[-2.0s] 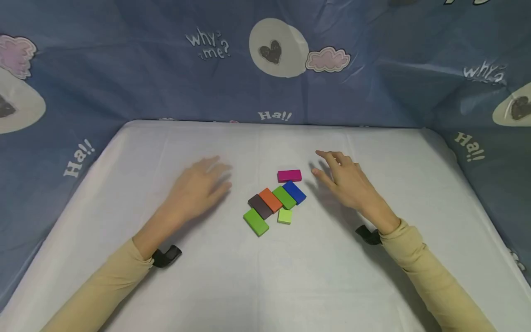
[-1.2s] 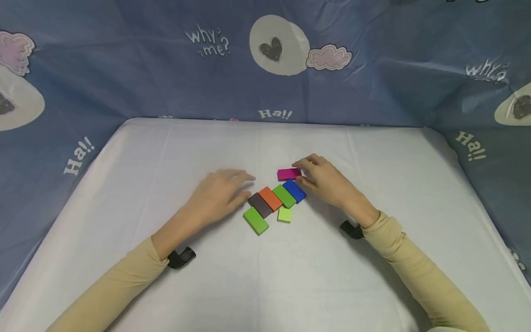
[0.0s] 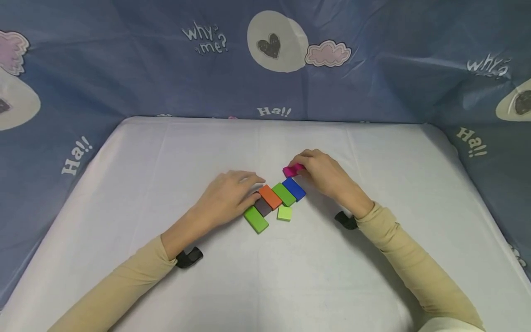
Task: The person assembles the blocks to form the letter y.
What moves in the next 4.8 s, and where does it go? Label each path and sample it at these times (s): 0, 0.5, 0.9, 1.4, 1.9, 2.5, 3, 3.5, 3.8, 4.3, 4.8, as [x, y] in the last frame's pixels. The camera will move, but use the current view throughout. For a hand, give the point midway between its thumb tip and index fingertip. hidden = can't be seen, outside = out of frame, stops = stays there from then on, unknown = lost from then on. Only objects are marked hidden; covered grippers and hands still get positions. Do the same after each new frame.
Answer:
magenta rectangular block: [294, 170] [295, 169] [297, 167] [299, 167] [299, 167] [301, 165] [301, 159] [301, 158] [301, 156] [304, 153] [307, 146]
left hand: [256, 189] [259, 189] [264, 190] [270, 188] [282, 188] [294, 191] stops
right hand: [290, 170] [291, 169] [287, 173] [290, 173] [291, 172] [292, 171] [293, 165] [293, 164] [293, 162] [294, 157] [297, 152]

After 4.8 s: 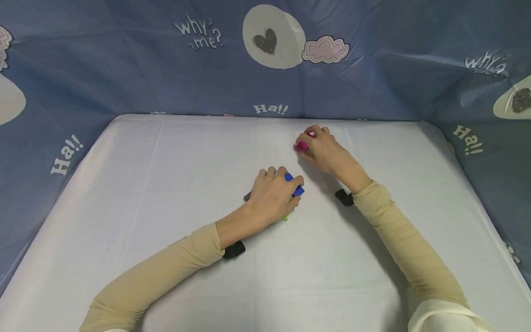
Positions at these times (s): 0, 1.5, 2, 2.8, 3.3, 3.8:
blue rectangular block: [294, 184] [281, 161] [282, 160] [288, 163] stops
left hand: [294, 190] [280, 162] [282, 163] [287, 166] [288, 166] [285, 162]

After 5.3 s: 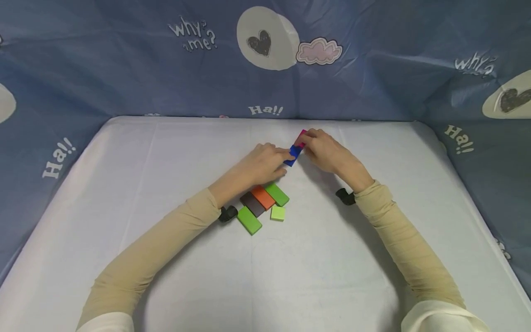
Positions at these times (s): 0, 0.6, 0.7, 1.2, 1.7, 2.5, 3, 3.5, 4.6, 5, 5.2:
small lime square block: [278, 213] [278, 213] [278, 213] [278, 213] [278, 213] [278, 213] [278, 213] [278, 213] [287, 215] [286, 207] [286, 204]
left hand: [285, 164] [285, 164] [285, 163] [285, 163] [279, 167] [275, 176] [280, 192] [279, 202] [284, 217] [285, 209] [283, 206]

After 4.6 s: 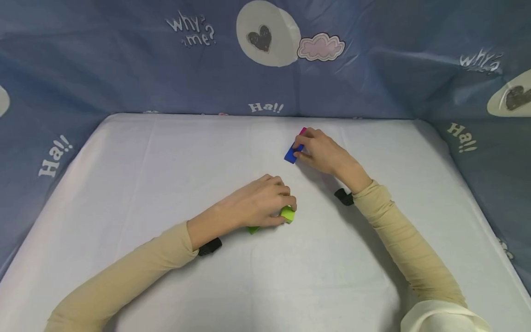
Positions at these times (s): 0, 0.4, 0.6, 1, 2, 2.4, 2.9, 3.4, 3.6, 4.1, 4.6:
small lime square block: [287, 214] [286, 206] [286, 203] [283, 198] [282, 185] [283, 182] [282, 179] [283, 180] [283, 181] [285, 175] [286, 170]
left hand: [284, 217] [285, 208] [283, 205] [279, 200] [278, 185] [277, 181] [276, 178] [277, 181] [277, 183] [278, 180] [279, 176]

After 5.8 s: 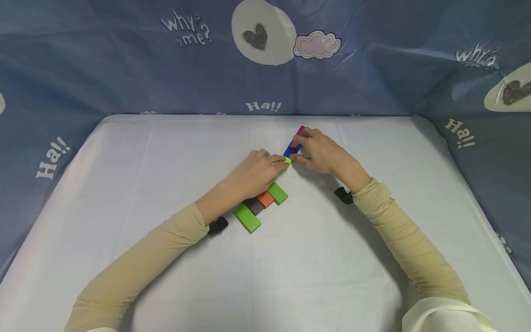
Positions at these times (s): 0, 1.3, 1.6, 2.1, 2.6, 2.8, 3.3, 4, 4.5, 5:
green rectangular block: [277, 193] [277, 193] [277, 193] [277, 193] [277, 193] [277, 193] [279, 195] [280, 187] [273, 169] [269, 160]
left hand: [277, 169] [274, 174] [274, 179] [278, 182] [282, 192] [281, 194] [278, 197] [277, 188] [271, 171] [264, 162]

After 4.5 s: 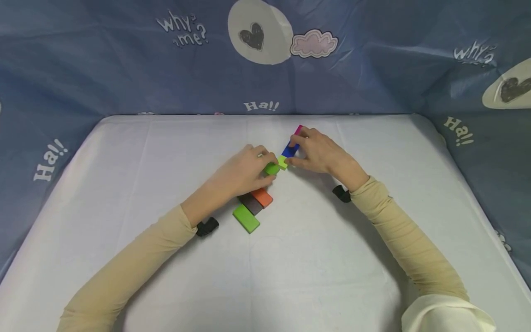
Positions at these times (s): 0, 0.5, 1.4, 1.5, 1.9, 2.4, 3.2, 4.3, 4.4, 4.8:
green rectangular block: [271, 169] [267, 160] [271, 155] stops
left hand: [269, 171] [263, 162] [269, 158] [269, 158] [270, 157] [271, 156] [269, 156] stops

